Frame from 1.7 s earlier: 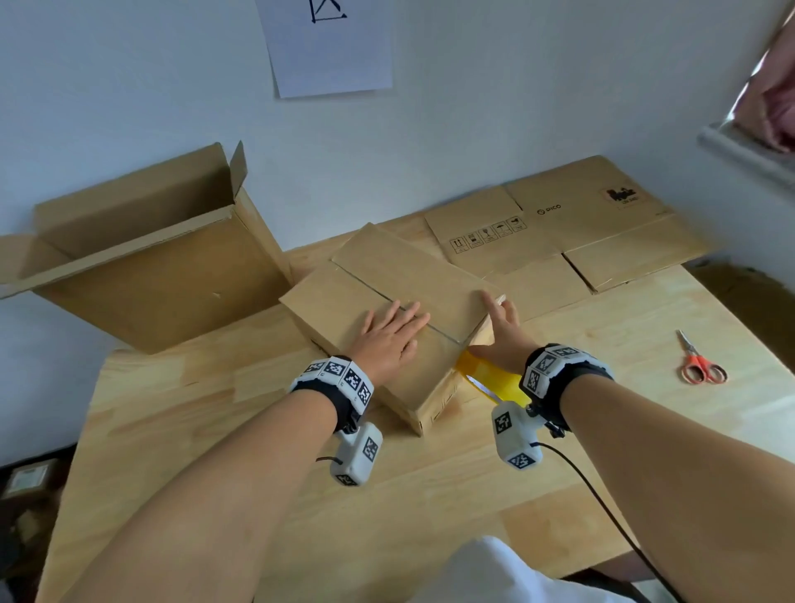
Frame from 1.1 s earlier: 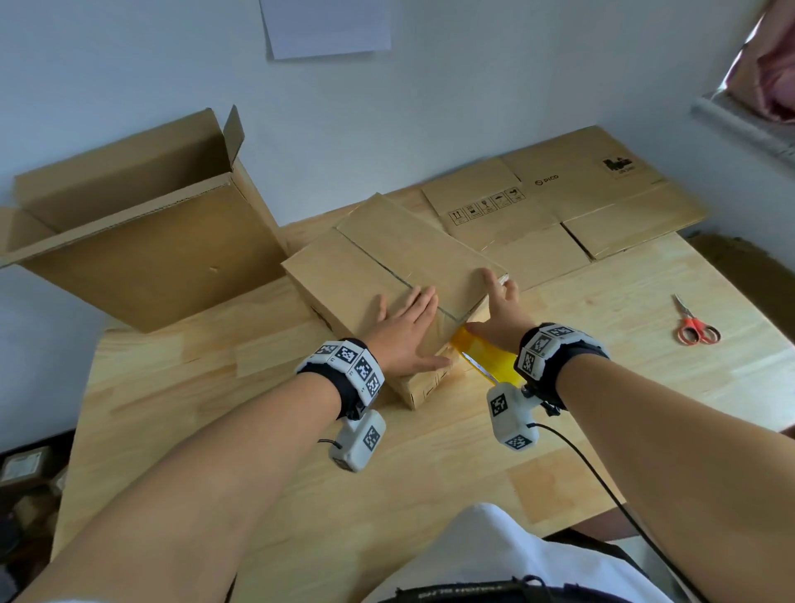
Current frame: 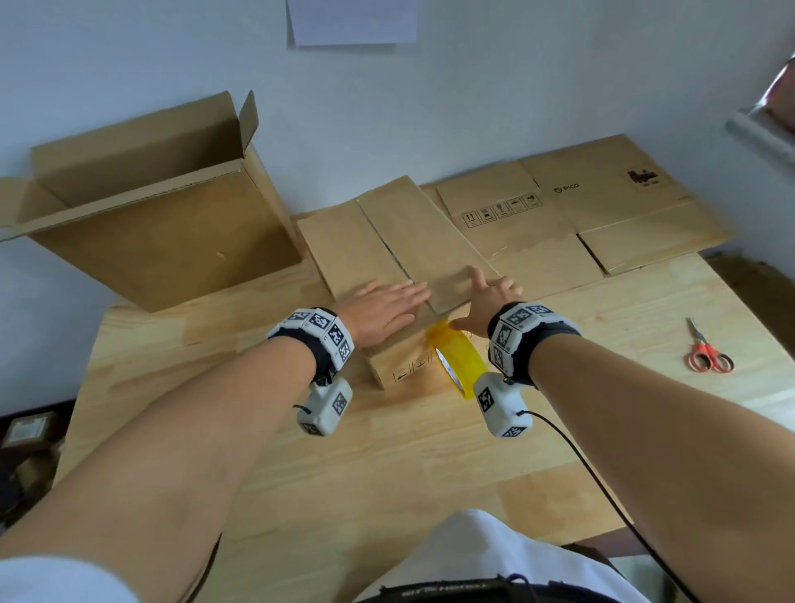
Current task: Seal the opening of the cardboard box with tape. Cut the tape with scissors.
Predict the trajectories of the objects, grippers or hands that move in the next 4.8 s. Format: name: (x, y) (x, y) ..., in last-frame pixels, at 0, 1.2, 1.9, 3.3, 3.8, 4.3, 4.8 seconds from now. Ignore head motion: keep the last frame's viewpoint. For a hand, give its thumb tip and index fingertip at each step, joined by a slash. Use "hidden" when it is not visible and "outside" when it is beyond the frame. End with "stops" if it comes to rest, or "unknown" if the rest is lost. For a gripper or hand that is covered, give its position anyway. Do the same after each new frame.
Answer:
small cardboard box: (395, 274) (392, 269) (400, 257) stops
red-handled scissors: (706, 352) (706, 352) (706, 352) (706, 352) (697, 346) (676, 335) (551, 300)
left hand: (414, 315)/(428, 289) (422, 322)/(429, 289) (412, 302)/(414, 283) (532, 285)/(549, 267) (568, 301)/(578, 306) (576, 292)/(585, 301) (441, 273)/(457, 272)
right hand: (453, 325)/(476, 275) (489, 311)/(467, 272) (480, 324)/(457, 270) (689, 355)/(677, 337) (715, 355)/(725, 355) (693, 337)/(694, 331) (563, 310)/(561, 303)

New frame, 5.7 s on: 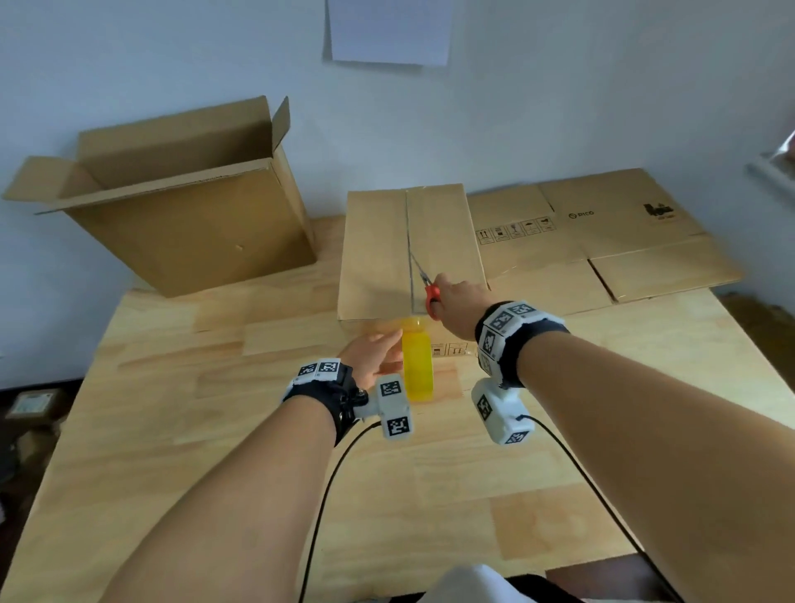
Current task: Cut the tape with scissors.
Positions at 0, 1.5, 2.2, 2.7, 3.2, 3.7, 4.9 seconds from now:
red-handled scissors: (429, 288) (429, 296) (427, 295) (428, 295) (442, 279) (461, 343) (439, 341)
left hand: (398, 331)/(400, 342) (418, 338)/(413, 338) (428, 347)/(429, 342) (423, 349)/(424, 348) (420, 347)/(419, 347) stops
right hand: (434, 297)/(443, 294) (443, 307)/(442, 296) (438, 303)/(442, 296) (438, 305)/(441, 296) (447, 289)/(443, 284) (451, 364)/(471, 353) (433, 352)/(448, 350)

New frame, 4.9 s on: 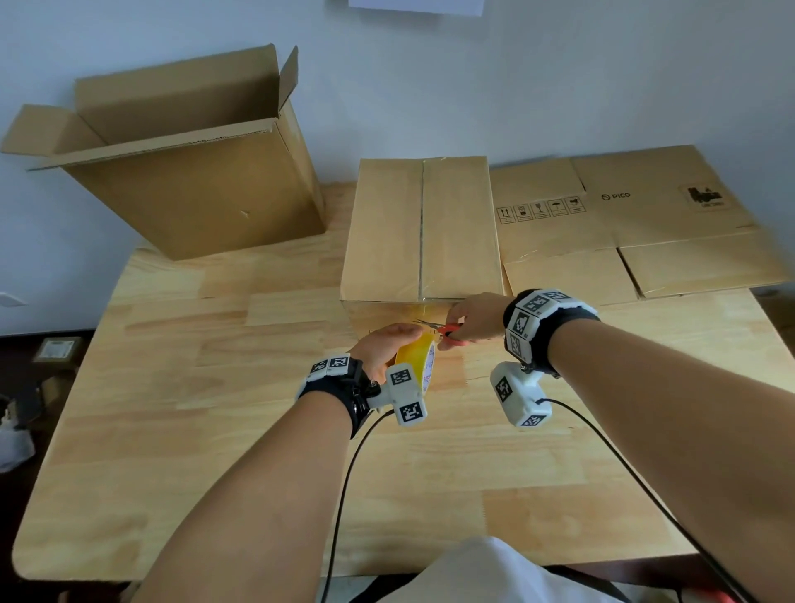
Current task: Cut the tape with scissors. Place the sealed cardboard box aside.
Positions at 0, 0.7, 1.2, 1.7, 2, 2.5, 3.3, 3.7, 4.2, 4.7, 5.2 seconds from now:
yellow tape roll: (417, 358) (411, 363) (386, 379) (464, 394) (519, 385) (603, 353) (672, 373) (662, 368) stops
red-handled scissors: (446, 329) (438, 334) (446, 353) (540, 382) (545, 392) stops
left hand: (423, 332)/(425, 331) (423, 332)/(416, 338) (398, 353)/(401, 353) (468, 375)/(477, 366) (522, 363)/(532, 353) (611, 325)/(620, 314) (595, 323)/(595, 313) (552, 300)/(562, 295) (397, 275)/(408, 263) (430, 304)/(435, 273) (422, 317)/(418, 296)
right hand: (438, 343)/(454, 341) (429, 348)/(446, 346) (438, 370)/(458, 371) (546, 398)/(561, 404) (577, 376)/(570, 370) (613, 322)/(611, 313) (668, 364)/(639, 357) (629, 341)/(611, 326) (474, 274)/(444, 263) (460, 284)/(450, 275) (463, 290)/(452, 275)

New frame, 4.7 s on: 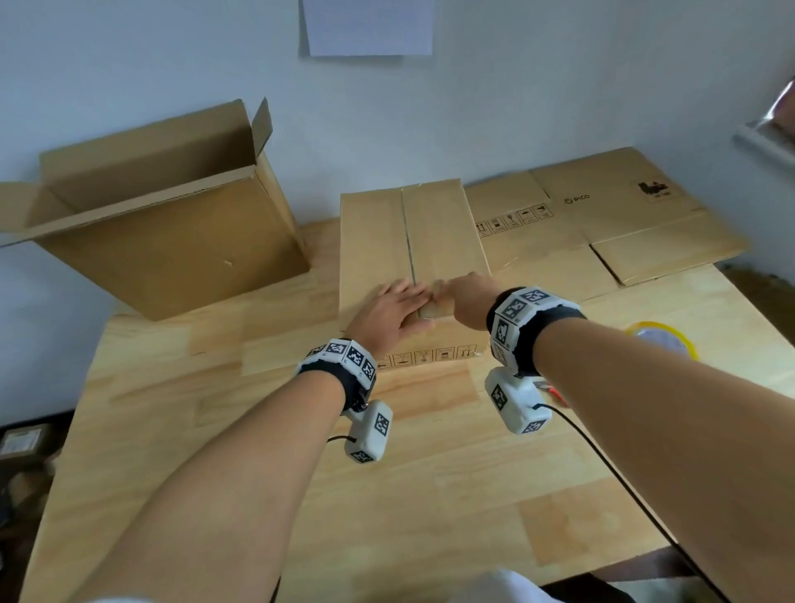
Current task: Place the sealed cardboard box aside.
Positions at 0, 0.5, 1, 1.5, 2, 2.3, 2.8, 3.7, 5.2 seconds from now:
small cardboard box: (412, 267) (411, 268) (412, 266) (411, 267) (412, 268) (417, 268) (440, 254) (439, 219) (427, 253)
left hand: (433, 321)/(431, 291) (427, 336)/(417, 316) (434, 331)/(425, 280) (413, 330)/(397, 276) (411, 332)/(396, 277) (349, 267)/(341, 253) (378, 299)/(381, 319) (412, 187)/(397, 173) (389, 317)/(399, 249)
right hand: (460, 297)/(447, 290) (464, 302)/(449, 290) (469, 300)/(442, 286) (429, 292)/(438, 259) (431, 285)/(442, 255) (423, 292)/(450, 258) (476, 271)/(491, 249) (467, 228)/(458, 249) (510, 249)/(524, 243)

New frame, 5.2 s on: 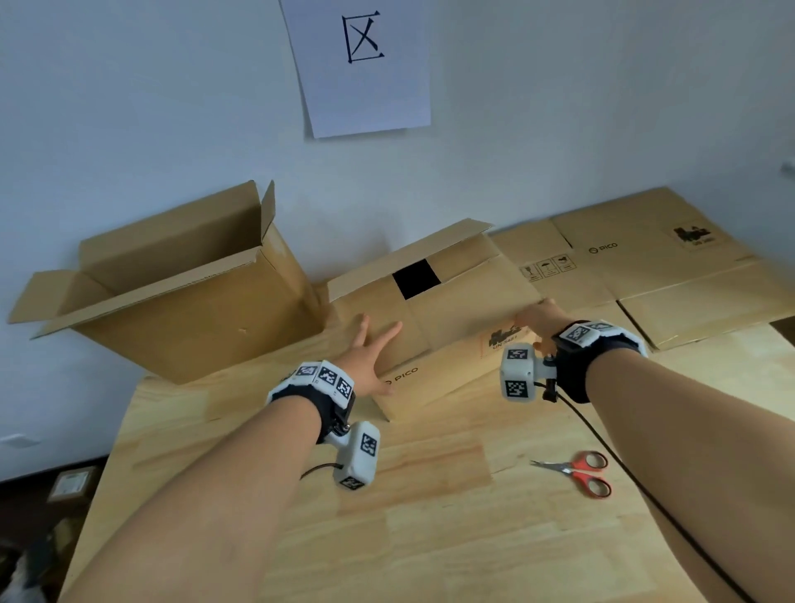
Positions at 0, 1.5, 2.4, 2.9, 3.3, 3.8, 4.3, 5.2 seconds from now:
small cardboard box: (435, 321) (466, 281) (432, 339) (394, 324) (377, 325) (375, 327) (367, 333) (365, 329)
left hand: (390, 398)/(400, 325) (429, 296)/(417, 265) (351, 327)/(351, 336) (345, 394)/(333, 393) (334, 318)/(336, 313) (342, 325)/(335, 298) (346, 329)/(337, 306) (349, 326)/(336, 305)
right hand: (519, 320)/(536, 311) (517, 311)/(533, 301) (507, 345)/(494, 366) (361, 290)/(376, 265) (364, 352)/(352, 318) (465, 340)/(443, 357) (449, 396)/(420, 373) (412, 412)/(431, 373)

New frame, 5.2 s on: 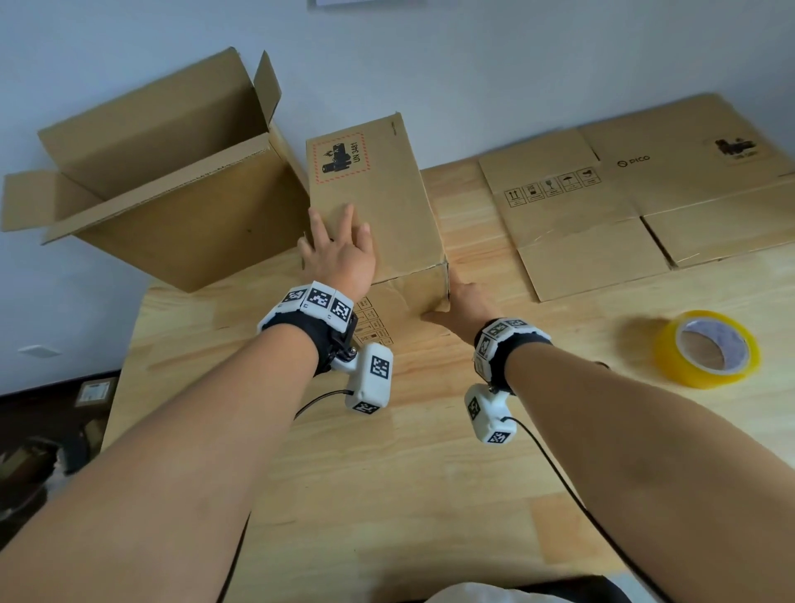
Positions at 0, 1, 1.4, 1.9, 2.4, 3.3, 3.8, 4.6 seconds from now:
small cardboard box: (376, 230) (377, 230) (421, 225) (444, 231) (430, 233) (401, 241) (407, 246) (434, 249)
left hand: (360, 223)/(346, 203) (358, 222)/(349, 202) (379, 198)/(365, 167) (442, 238)/(467, 144) (408, 280)/(449, 283) (306, 309)/(356, 302) (340, 330)/(356, 290) (456, 328)/(428, 292)
right hand: (423, 316)/(442, 280) (434, 238)/(437, 234) (525, 229)/(524, 212) (551, 241)/(548, 269) (516, 250)/(519, 234) (403, 252)/(382, 215) (444, 244)/(446, 221) (537, 300)/(492, 272)

